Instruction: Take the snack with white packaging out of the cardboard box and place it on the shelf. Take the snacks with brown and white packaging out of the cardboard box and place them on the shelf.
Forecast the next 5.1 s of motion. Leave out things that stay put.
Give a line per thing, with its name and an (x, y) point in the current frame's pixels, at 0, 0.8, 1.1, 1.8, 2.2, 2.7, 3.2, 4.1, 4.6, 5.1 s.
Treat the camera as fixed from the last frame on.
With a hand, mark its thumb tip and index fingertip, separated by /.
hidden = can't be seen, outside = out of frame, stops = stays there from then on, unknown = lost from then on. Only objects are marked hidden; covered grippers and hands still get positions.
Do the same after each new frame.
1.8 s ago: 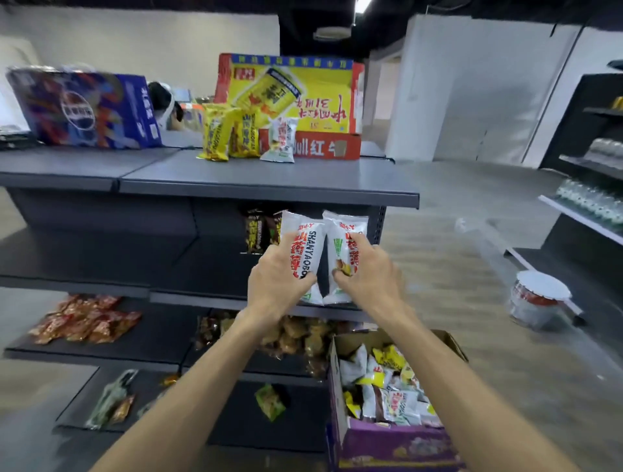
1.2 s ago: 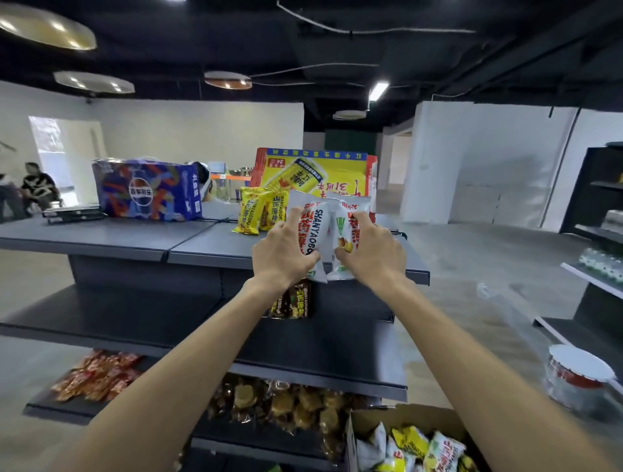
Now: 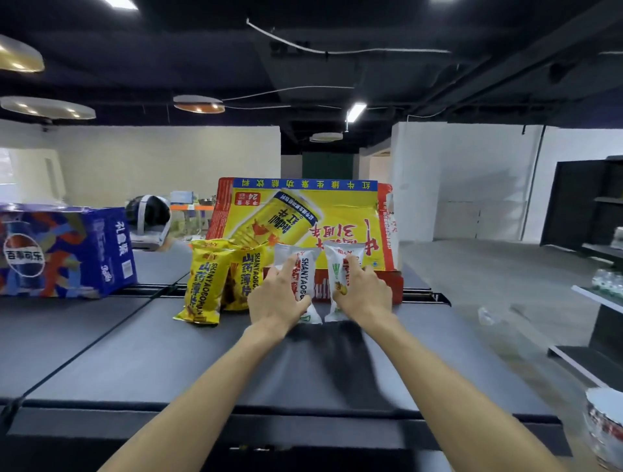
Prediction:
white snack bag: (345, 279) (336, 274) (336, 273) (331, 272) (330, 276) (331, 273) (331, 273) (331, 273) hidden hidden
left hand: (309, 289)/(293, 252) (311, 296)/(291, 257) (307, 304)/(291, 262) (302, 302)/(282, 263) (306, 308)/(286, 265) (300, 331)/(301, 300) (369, 380)/(368, 333) outside outside outside
right hand: (335, 285)/(350, 258) (323, 286)/(340, 252) (323, 298)/(341, 253) (319, 303)/(338, 255) (318, 311)/(339, 261) (358, 347)/(364, 304) (464, 405)/(462, 323) outside outside outside

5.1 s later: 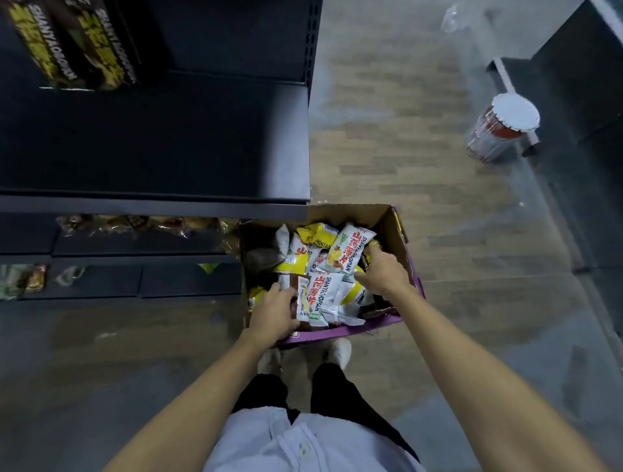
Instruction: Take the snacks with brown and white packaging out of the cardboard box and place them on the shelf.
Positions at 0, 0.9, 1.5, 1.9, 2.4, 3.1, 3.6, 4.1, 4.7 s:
brown snack bag: (288, 292) (338, 266) (343, 248) (335, 251) (307, 266) (309, 267) (309, 269) (306, 269) (303, 275)
white snack bag: (349, 248) (349, 248) (349, 248) (349, 248) (356, 244) (348, 263) (348, 263) (348, 260) (340, 275)
left hand: (302, 324)/(296, 296) (322, 254)/(329, 244) (350, 260)/(338, 232) (341, 269)/(329, 242) (314, 284)/(302, 261) (309, 284)/(302, 258) (313, 282)/(300, 252) (308, 281)/(299, 248) (303, 293)/(290, 253)
right hand: (354, 273)/(367, 252) (362, 268)/(370, 252) (375, 265)/(379, 250) (363, 258)/(368, 237) (347, 251)/(358, 229) (341, 284)/(354, 251) (341, 279)/(353, 246) (337, 275)/(353, 242) (328, 291)/(350, 250)

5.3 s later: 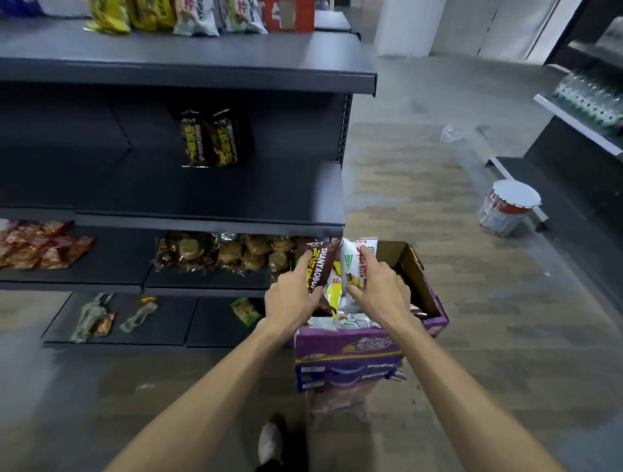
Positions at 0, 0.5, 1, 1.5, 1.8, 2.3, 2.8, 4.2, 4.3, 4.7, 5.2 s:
brown snack bag: (319, 270) (227, 192) (82, 43) outside outside outside outside (163, 165) (166, 164) (188, 142) (200, 147)
white snack bag: (356, 270) (271, 190) (143, 47) outside outside outside outside (209, 28) hidden hidden hidden
left hand: (322, 283)/(306, 246) (225, 207)/(197, 160) (69, 60)/outside outside outside outside outside (163, 175)/(133, 142) (166, 175)/(135, 141) (188, 150)/(165, 124) (204, 152)/(182, 133)
right hand: (349, 281)/(363, 244) (261, 206)/(274, 159) (134, 70)/outside outside outside (221, 15)/outside outside (198, 166)/(207, 147) (197, 165)/(205, 147) (206, 151)/(213, 136) (218, 148)/(226, 124)

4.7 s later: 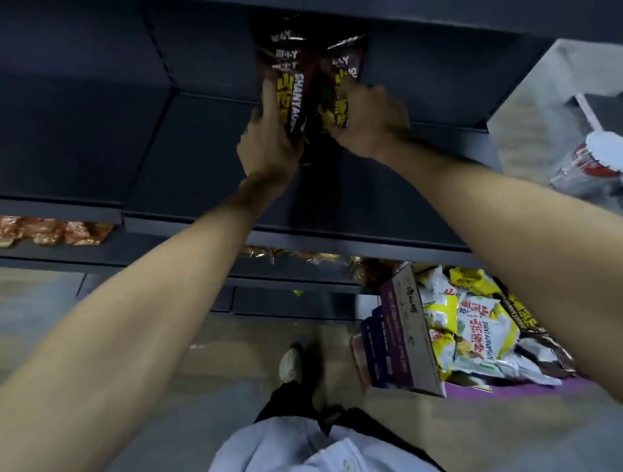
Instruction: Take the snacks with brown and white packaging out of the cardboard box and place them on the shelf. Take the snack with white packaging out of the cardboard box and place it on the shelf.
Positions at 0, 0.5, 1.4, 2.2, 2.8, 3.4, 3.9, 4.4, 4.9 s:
brown snack bag: (291, 99) (294, 100) (289, 101) (297, 124) stops
white snack bag: (479, 333) (479, 333) (479, 333) (479, 333) (479, 333) (482, 332) (486, 331) (476, 311) (465, 316)
brown snack bag: (547, 354) (547, 354) (547, 354) (547, 354) (549, 356) (551, 358) (529, 328) (523, 321) (507, 312)
left hand: (304, 123)/(266, 70) (312, 116)/(275, 78) (305, 132)/(273, 84) (515, 266)/(505, 256) (486, 343)/(477, 334) (499, 351)/(477, 324) (492, 346)/(476, 318) (483, 327)/(472, 301) (478, 336)/(465, 297)
right hand: (332, 124)/(341, 94) (338, 112)/(352, 67) (348, 132)/(358, 104) (565, 246)/(580, 223) (566, 334)/(578, 318) (586, 375)/(575, 356) (556, 307)/(549, 302) (542, 322)/(544, 299) (527, 323)/(525, 291)

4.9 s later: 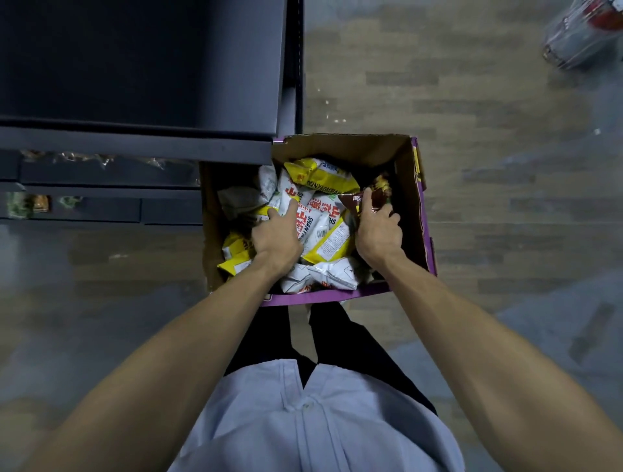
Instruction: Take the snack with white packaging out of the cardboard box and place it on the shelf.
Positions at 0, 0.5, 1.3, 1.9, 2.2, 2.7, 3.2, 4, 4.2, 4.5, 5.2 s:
white snack bag: (297, 222) (286, 203) (290, 209) (291, 211) (296, 216) (291, 205) (278, 224) outside outside outside outside
brown snack bag: (362, 214) (343, 186) (349, 206) (347, 207) (351, 211) (363, 183) (341, 221) outside outside outside outside
left hand: (298, 243)/(292, 199) (295, 219)/(282, 189) (300, 229)/(285, 188) (300, 225)/(288, 186) (303, 231)/(295, 191) (305, 224)/(282, 181) (288, 244)/(263, 197) outside outside outside outside
right hand: (364, 227)/(372, 189) (334, 200)/(357, 159) (327, 234)/(360, 195) (332, 227)/(357, 194) (340, 232)/(357, 201) (344, 208)/(366, 177) (329, 240)/(355, 209) outside outside outside outside

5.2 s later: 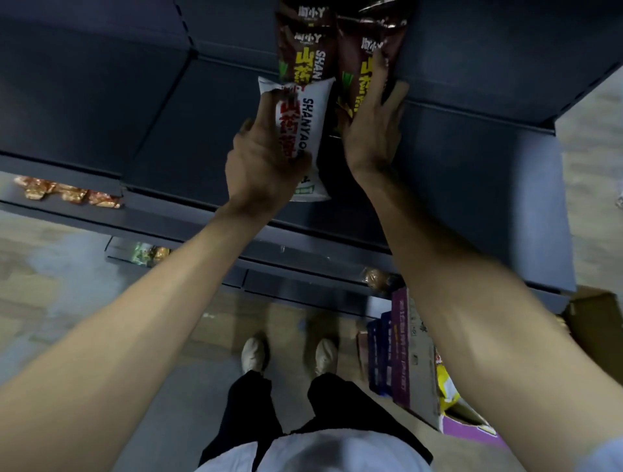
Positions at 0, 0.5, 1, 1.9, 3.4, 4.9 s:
white snack bag: (297, 134) (248, 137) (241, 190) hidden hidden hidden
brown snack bag: (367, 73) (362, 80) stops
left hand: (308, 152)/(285, 97) (258, 157)/(244, 98) (266, 214)/(239, 135) unknown
right hand: (353, 116)/(381, 56) (330, 112)/(380, 64) (351, 159)/(389, 126) unknown

